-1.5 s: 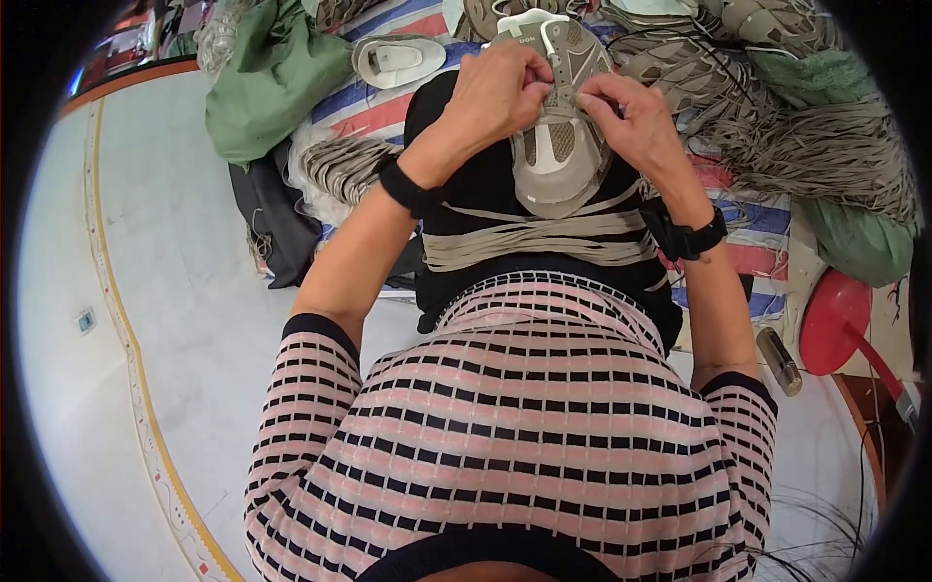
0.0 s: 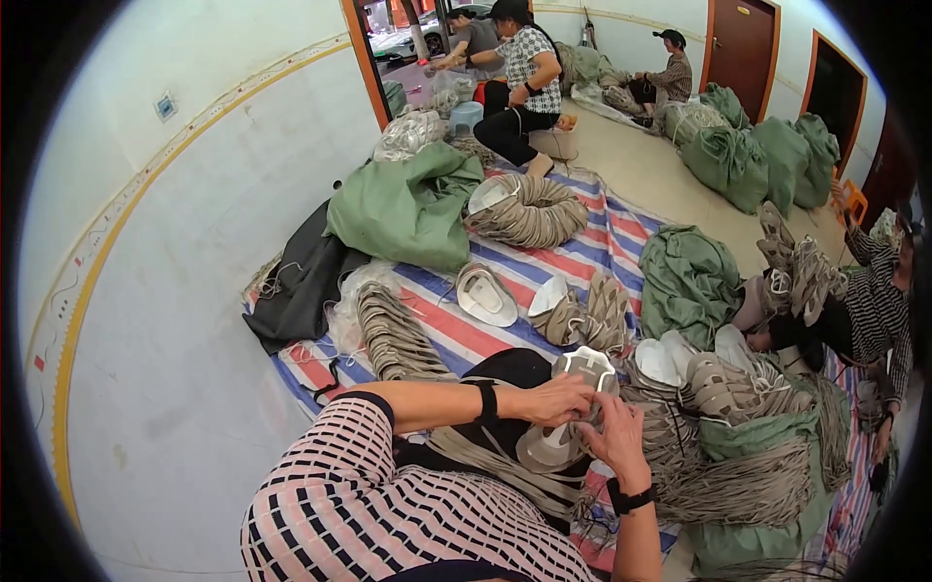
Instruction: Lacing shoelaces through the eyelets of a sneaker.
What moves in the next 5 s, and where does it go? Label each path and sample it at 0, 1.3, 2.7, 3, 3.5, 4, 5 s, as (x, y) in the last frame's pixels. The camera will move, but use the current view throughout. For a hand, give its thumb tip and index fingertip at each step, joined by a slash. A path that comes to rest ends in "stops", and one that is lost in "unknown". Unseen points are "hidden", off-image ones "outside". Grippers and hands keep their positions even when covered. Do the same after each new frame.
taupe and white sneaker upper: (568, 413) (573, 415) (564, 419) (563, 419) (570, 423) (580, 417) (591, 411)
flat taupe shoelace: (581, 413) (582, 413) (573, 410) (569, 407) (569, 407) (562, 387) (566, 401)
left hand: (570, 418)/(580, 417) (582, 411)/(590, 407) (560, 407)/(570, 399) (563, 396)/(565, 391) (571, 366)/(561, 360) (549, 306)/(552, 333) (287, 280)/(291, 272)
right hand: (583, 426)/(596, 404) (589, 431)/(597, 420) (585, 422)/(586, 418) (581, 424)/(584, 417) (581, 429)/(587, 415) (568, 416)/(566, 398) (837, 483)/(835, 478)

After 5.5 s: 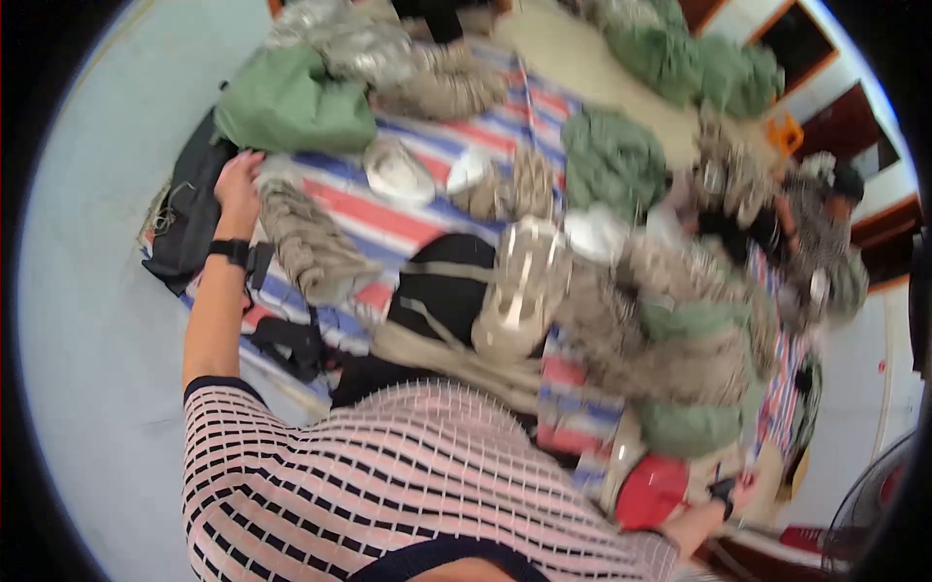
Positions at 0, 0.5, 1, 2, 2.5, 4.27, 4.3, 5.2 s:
taupe and white sneaker upper: (521, 288) (513, 291) (510, 288) (504, 291) (510, 294) (503, 289) stops
flat taupe shoelace: (521, 284) (521, 288) (512, 273) (503, 276) (508, 283) (531, 279) (531, 279) (530, 287)
left hand: (256, 133)/(258, 129) (501, 267)/(498, 264) (498, 265)/(497, 265) (498, 280)/(516, 253) (499, 285)/(503, 264) (509, 245)/(511, 245) (508, 245)/(510, 245) (526, 275)/(534, 260)
right hand: (713, 473)/(726, 467) (678, 313)/(674, 302) (524, 263)/(523, 262) (511, 281)/(509, 272) (515, 283)/(512, 275) (567, 256)/(570, 268) (578, 253)/(581, 265) (603, 277)/(595, 283)

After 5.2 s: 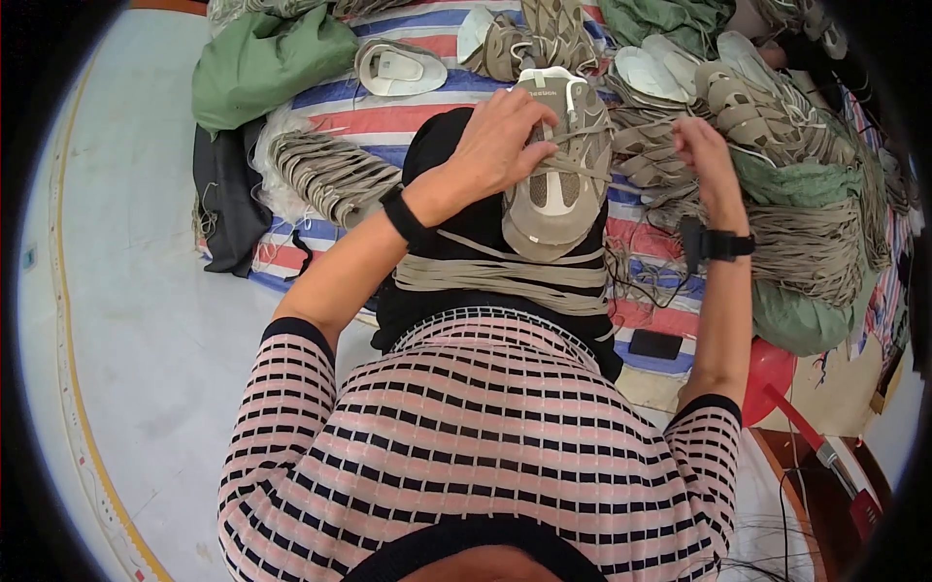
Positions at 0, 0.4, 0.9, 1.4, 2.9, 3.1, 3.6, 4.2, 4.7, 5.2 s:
flat taupe shoelace: (571, 154) (558, 154) (552, 159) (583, 157) (571, 157) (572, 162) (536, 150) (537, 161) (556, 156) (548, 152)
left hand: (548, 145)/(551, 121) (541, 125)/(544, 120) (319, 134)/(304, 153) (564, 138)/(571, 134) (559, 170)/(568, 164) (565, 170)/(572, 164) (155, 114)/(152, 119) (426, 122)/(426, 100) (536, 142)/(531, 128) (475, 92)/(479, 87)
right hand: (678, 117)/(671, 127) (601, 152)/(590, 152) (601, 160)/(599, 156) (598, 155)/(600, 156) (580, 178)/(593, 149) (581, 182)/(593, 153) (594, 143)/(594, 133) (606, 196)/(593, 179) (611, 136)/(598, 140) (606, 144)/(591, 145)

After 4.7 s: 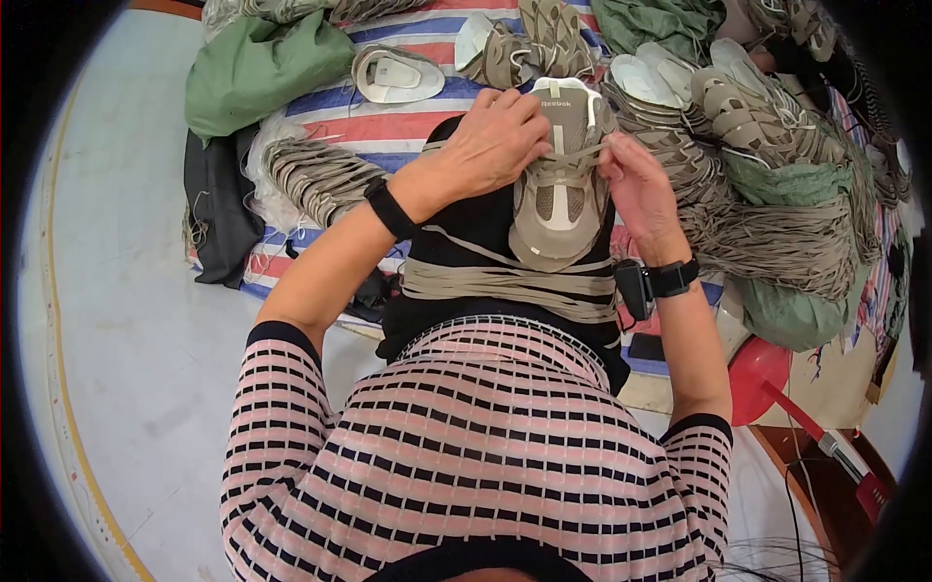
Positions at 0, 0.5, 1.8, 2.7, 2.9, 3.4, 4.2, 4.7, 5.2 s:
flat taupe shoelace: (565, 163) (557, 158) (558, 164) (560, 166) (559, 166) (555, 162) (544, 154) (538, 158) (564, 150)
left hand: (545, 148)/(540, 135) (485, 98)/(489, 93) (542, 167)/(540, 157) (539, 144)/(542, 134) (537, 134)/(536, 126) (533, 134)/(516, 126) (443, 73)/(444, 111) (210, 103)/(216, 91) (226, 210)/(223, 192)
right hand: (619, 143)/(606, 147) (613, 151)/(598, 152) (590, 153)/(570, 143) (595, 165)/(602, 164) (593, 168)/(598, 164) (585, 156)/(586, 165) (562, 182)/(555, 166) (575, 166)/(565, 169) (878, 198)/(872, 186)

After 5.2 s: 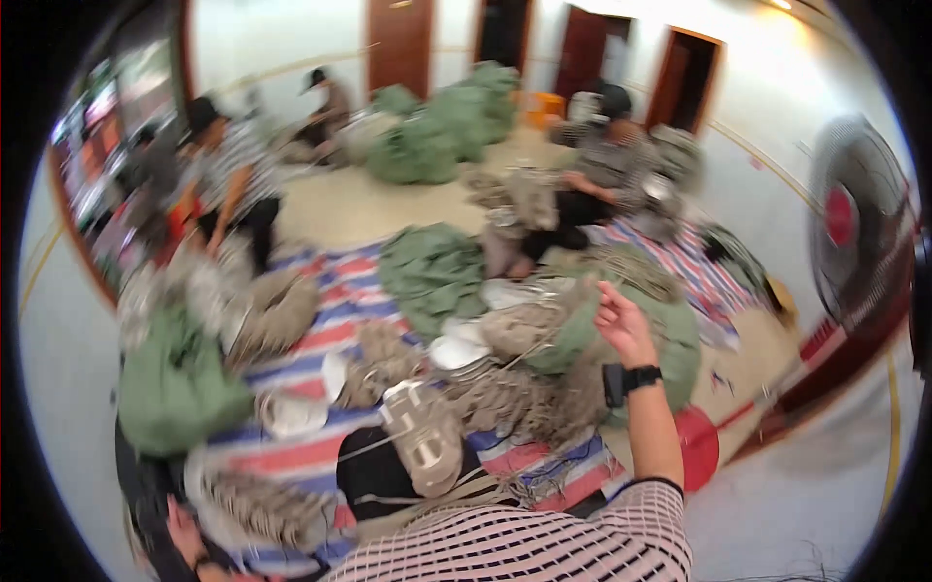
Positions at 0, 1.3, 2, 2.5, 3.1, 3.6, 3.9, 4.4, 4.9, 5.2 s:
flat taupe shoelace: (419, 429) (424, 437) (405, 439) (403, 447) (410, 444) (410, 439) (402, 439) (402, 440) (407, 442) (411, 430)
left hand: (184, 516)/(176, 500) (319, 438)/(318, 439) (391, 437)/(391, 440) (398, 444)/(400, 451) (407, 451)/(393, 445) (402, 444)/(398, 435) (396, 442)/(389, 420) (398, 444)/(395, 433) (396, 450)/(400, 437) (353, 418)/(357, 419)
right hand: (612, 284)/(604, 284) (586, 361)/(581, 354) (413, 424)/(407, 425) (405, 445)/(400, 441) (413, 439)/(409, 438) (409, 436)/(403, 432) (406, 435)/(402, 430) (403, 435)/(401, 433) (406, 442)/(413, 437) (454, 343)/(440, 350)

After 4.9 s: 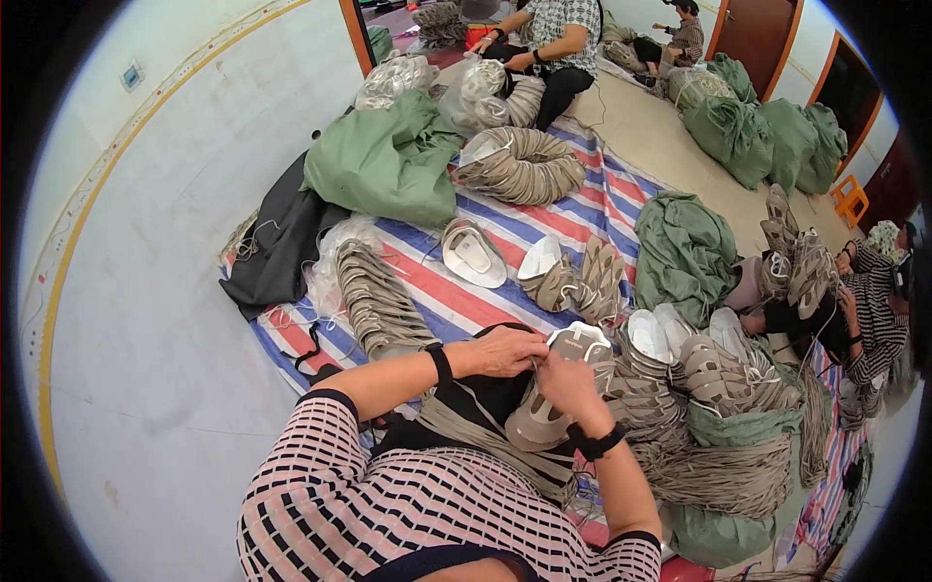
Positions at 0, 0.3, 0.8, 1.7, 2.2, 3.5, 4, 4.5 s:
flat taupe shoelace: (546, 367) (562, 363) (578, 376) (583, 374) (565, 369) (574, 376) (575, 379) (577, 384)
left hand: (532, 364)/(545, 358) (526, 309)/(528, 312) (538, 354)/(539, 348) (576, 363)/(574, 353) (404, 213)/(410, 214) (569, 370)/(586, 362) (575, 375)/(582, 365) (572, 378)/(586, 368)
right hand: (545, 365)/(555, 367) (666, 327)/(650, 323) (811, 412)/(814, 398) (689, 375)/(678, 370) (618, 360)/(613, 347) (590, 371)/(590, 377) (587, 373)/(619, 339) (595, 387)/(611, 355)

